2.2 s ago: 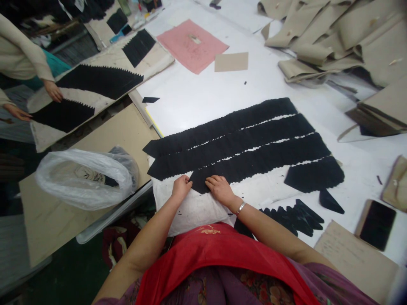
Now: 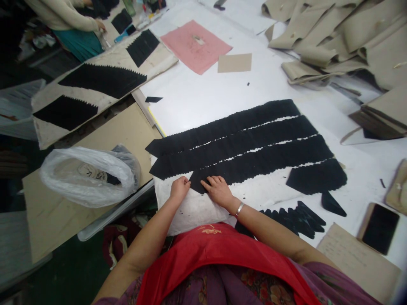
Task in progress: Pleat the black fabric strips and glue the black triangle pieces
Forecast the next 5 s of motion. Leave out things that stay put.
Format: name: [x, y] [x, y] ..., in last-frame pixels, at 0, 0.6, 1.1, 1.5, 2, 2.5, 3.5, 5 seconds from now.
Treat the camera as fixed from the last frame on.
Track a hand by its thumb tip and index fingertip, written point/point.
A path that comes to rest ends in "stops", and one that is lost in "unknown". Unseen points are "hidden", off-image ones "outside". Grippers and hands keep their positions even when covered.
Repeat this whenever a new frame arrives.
left hand: [189, 183]/[189, 184] [187, 183]/[187, 184] [192, 186]/[197, 180] [197, 191]/[197, 183] [195, 197]/[193, 188] [212, 238]/[218, 232] [192, 232]/[204, 227] unknown
right hand: [208, 188]/[201, 182] [208, 188]/[201, 182] [208, 188]/[201, 182] [211, 200]/[208, 194] [227, 231]/[223, 222] [221, 232]/[215, 226] [208, 222]/[207, 227] [142, 209]/[146, 209]

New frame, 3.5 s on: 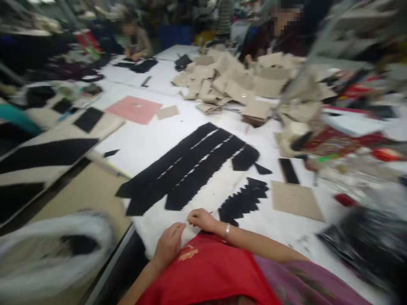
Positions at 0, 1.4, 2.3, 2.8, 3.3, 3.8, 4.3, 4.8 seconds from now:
stack of black fabric pieces: hidden hidden [71, 246] [45, 254] [78, 266] [185, 246] [211, 245] [202, 234]
right hand: [189, 221]/[190, 226] [125, 250]/[131, 251] [124, 256]/[130, 254] [117, 260]/[123, 260] [93, 256]/[99, 252] [190, 241]/[193, 239] [220, 228]/[216, 232] [214, 221]/[209, 219]

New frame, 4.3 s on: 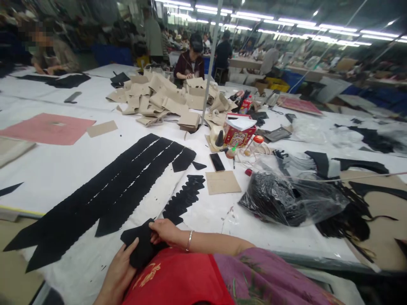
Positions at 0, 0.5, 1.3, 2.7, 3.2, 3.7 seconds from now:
stack of black fabric pieces: [141, 241] [132, 236] [122, 235] [109, 240] stops
left hand: [140, 238]/[141, 230] [132, 235]/[131, 226] [109, 233]/[113, 228] [106, 233]/[112, 229] [108, 231]/[112, 229] [121, 228]/[122, 227]
right hand: [147, 221]/[147, 227] [143, 218]/[140, 219] [138, 218]/[134, 222] [136, 221]/[138, 218] [145, 213]/[150, 204] [116, 229]/[121, 230]

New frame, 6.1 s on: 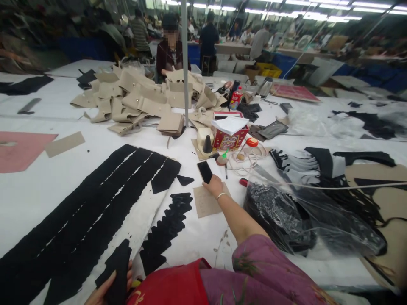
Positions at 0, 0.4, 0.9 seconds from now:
stack of black fabric pieces: [119, 273] [125, 267] [128, 270]
left hand: [127, 274]/[129, 262] [131, 265]/[132, 256] [130, 264]/[135, 257]

